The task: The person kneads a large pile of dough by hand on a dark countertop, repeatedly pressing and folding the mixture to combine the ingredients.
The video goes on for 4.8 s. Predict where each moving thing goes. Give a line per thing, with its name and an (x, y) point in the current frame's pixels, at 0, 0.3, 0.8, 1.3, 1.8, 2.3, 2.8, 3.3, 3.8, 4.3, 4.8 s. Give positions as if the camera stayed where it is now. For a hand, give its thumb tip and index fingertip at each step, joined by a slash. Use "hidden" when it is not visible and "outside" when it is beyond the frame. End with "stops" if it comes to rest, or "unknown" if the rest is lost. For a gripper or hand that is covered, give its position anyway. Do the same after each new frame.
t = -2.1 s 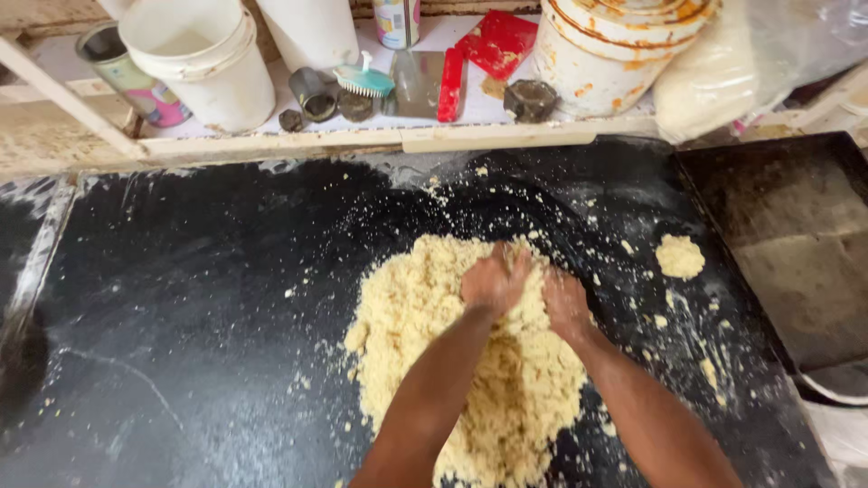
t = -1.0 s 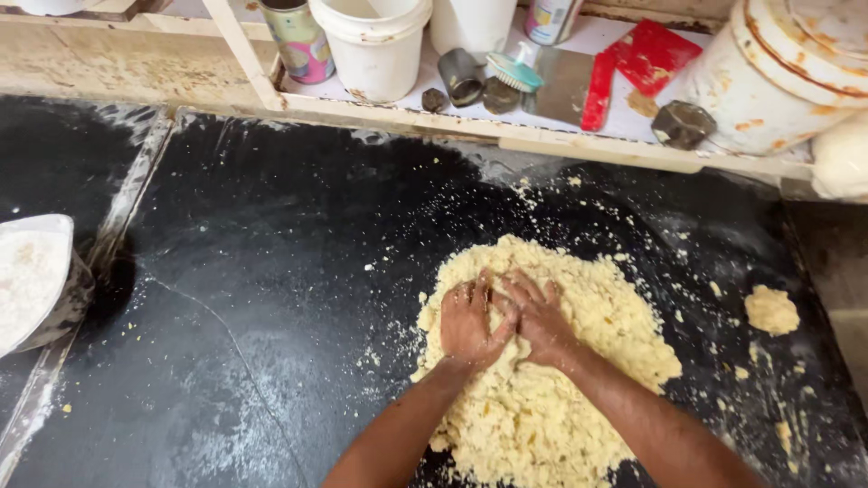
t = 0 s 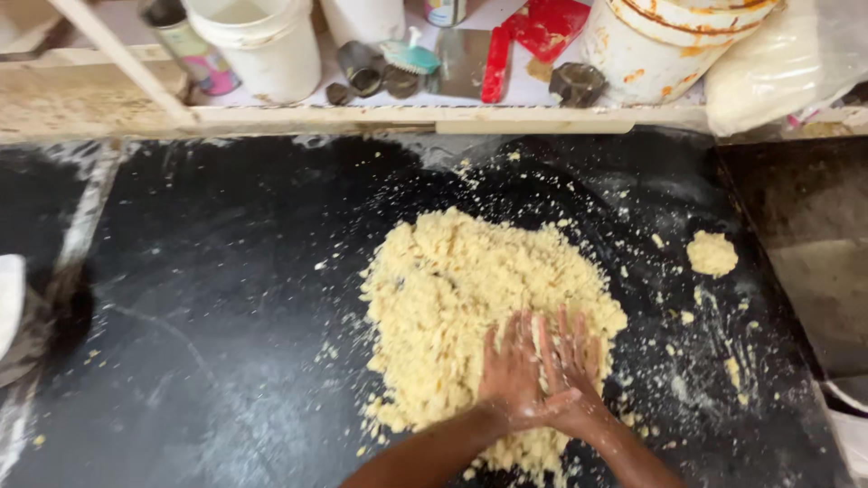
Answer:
large pile of crumbly yellow dough: (486, 332) (489, 332) (503, 351) (495, 317) (489, 311) (501, 311) (496, 309) (492, 335) (495, 323) (494, 307) (500, 328)
left hand: (580, 396)/(531, 317) (558, 275)/(522, 278) (474, 318)/(461, 295) (505, 343)/(469, 308) (377, 285)/(337, 264) (476, 242)/(460, 232) (529, 360)/(485, 296) (498, 245)/(473, 245) (520, 415)/(493, 353) (519, 285)/(489, 273) (512, 414)/(495, 360)
right hand: (514, 403)/(544, 313) (545, 298)/(549, 258) (549, 350)/(568, 282) (463, 416)/(502, 337) (587, 334)/(615, 298) (524, 241)/(515, 211) (482, 408)/(506, 308) (513, 279)/(505, 242) (489, 462)/(507, 366) (537, 310)/(515, 271) (530, 421)/(512, 379)

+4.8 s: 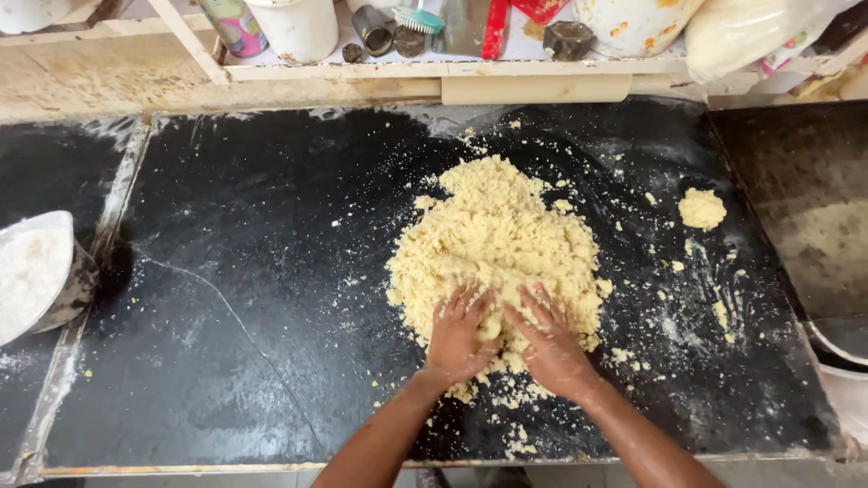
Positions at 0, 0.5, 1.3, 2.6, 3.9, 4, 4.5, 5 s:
large pile of crumbly yellow dough: (495, 264) (492, 265) (501, 268) (511, 276) (498, 265) (499, 267) (501, 263) (503, 255)
left hand: (505, 339)/(491, 295) (429, 225)/(398, 206) (473, 164)/(452, 174) (528, 207)/(505, 191) (506, 290)/(498, 261) (486, 308)/(483, 283) (468, 184)/(451, 154) (499, 141)/(494, 130)
right hand: (522, 349)/(506, 311) (554, 237)/(583, 197) (491, 174)/(507, 167) (524, 247)/(528, 196) (516, 328)/(504, 281) (542, 318)/(531, 298) (546, 215)/(551, 186) (505, 153)/(502, 132)

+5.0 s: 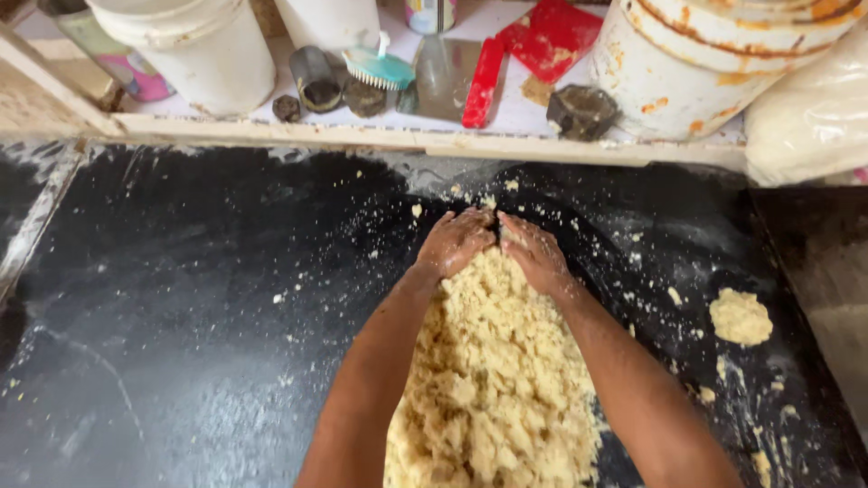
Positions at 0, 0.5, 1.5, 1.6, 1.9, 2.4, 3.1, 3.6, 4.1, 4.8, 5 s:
large pile of crumbly yellow dough: (491, 373) (487, 428) (494, 405) (495, 409) (475, 403) (490, 381) (485, 399) (474, 417) (481, 396) (486, 374) (489, 370)
left hand: (495, 235)/(492, 212) (498, 334)/(487, 292) (522, 320)/(502, 286) (509, 380)/(496, 339) outside/(479, 419) (524, 278)/(501, 267) (418, 341)/(408, 303) (374, 427)/(371, 386) (495, 407)/(486, 363) (521, 317)/(498, 294) (509, 363)/(498, 325)
right hand: (503, 244)/(501, 215) (486, 423)/(513, 313) (516, 353)/(528, 299) (508, 417)/(518, 341) outside/(495, 431) (534, 334)/(531, 275) (564, 339)/(572, 321) (587, 455)/(610, 422) (477, 470)/(527, 379) (524, 353)/(532, 342) (518, 392)/(525, 330)

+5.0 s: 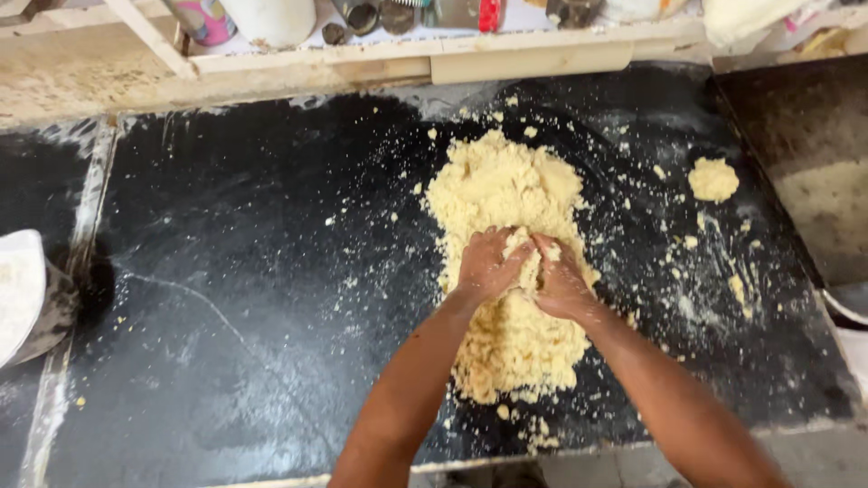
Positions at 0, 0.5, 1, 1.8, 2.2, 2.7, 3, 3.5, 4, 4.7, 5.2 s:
large pile of crumbly yellow dough: (511, 264) (510, 260) (508, 234) (509, 248) (514, 244) (504, 280) (510, 270) (515, 272) (512, 290) (503, 277) (507, 278)
left hand: (531, 245)/(514, 224) (552, 367)/(520, 302) (544, 219)/(519, 211) (451, 190)/(426, 168) (488, 135)/(488, 139) (515, 215)/(497, 193) (554, 302)/(526, 268) (564, 206)/(532, 194) (556, 252)/(532, 226) (541, 209)/(520, 212) (524, 290)/(509, 263)
right hand: (537, 283)/(537, 229) (505, 359)/(527, 308) (549, 258)/(543, 226) (574, 212)/(600, 185) (546, 130)/(522, 129) (491, 279)/(495, 215) (501, 352)/(532, 266) (545, 243)/(543, 195) (529, 290)/(555, 234) (549, 273)/(547, 213) (531, 350)/(542, 283)

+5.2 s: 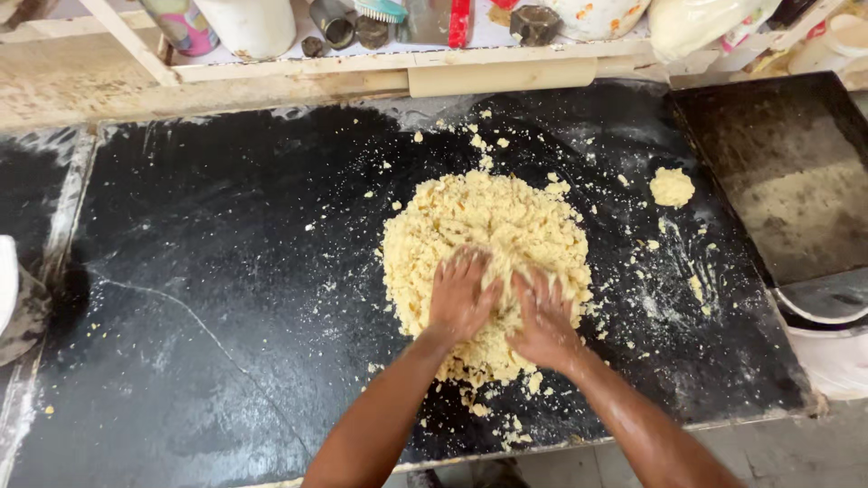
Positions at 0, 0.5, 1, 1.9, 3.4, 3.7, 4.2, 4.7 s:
large pile of crumbly yellow dough: (486, 271) (483, 275) (489, 261) (484, 289) (485, 251) (480, 260) stops
left hand: (501, 281)/(487, 257) (401, 252)/(364, 228) (471, 164)/(455, 152) (534, 336)/(485, 271) (514, 291)/(468, 242) (492, 226)/(471, 215) (482, 332)/(468, 291) (418, 187)/(403, 171)
right hand: (510, 339)/(519, 275) (566, 260)/(596, 226) (487, 173)/(483, 146) (490, 325)/(499, 258) (496, 312)/(501, 257) (524, 259)/(498, 226) (527, 335)/(517, 297) (549, 231)/(574, 203)

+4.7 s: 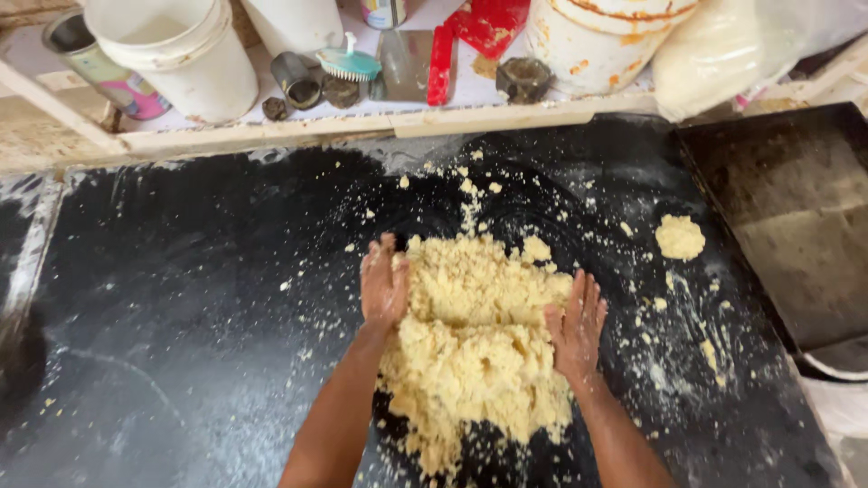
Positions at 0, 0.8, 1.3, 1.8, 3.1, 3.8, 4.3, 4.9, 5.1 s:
large pile of crumbly yellow dough: (475, 339) (472, 379) (475, 364) (471, 359) (466, 362) (458, 349) (462, 368) (459, 371) (462, 363)
left hand: (405, 257)/(391, 235) (486, 357)/(479, 318) (501, 341)/(471, 302) (476, 309)/(461, 281) (484, 425)/(462, 363) (407, 261)/(403, 243) (446, 293)/(433, 266) (495, 339)/(470, 314) (472, 252)/(457, 247)
right hand: (549, 306)/(577, 274) (477, 457)/(494, 327) (476, 354)/(475, 299) (498, 353)/(489, 287) (498, 440)/(484, 382) (505, 290)/(523, 253) (448, 382)/(461, 287) (491, 354)/(468, 293) (499, 297)/(484, 249)

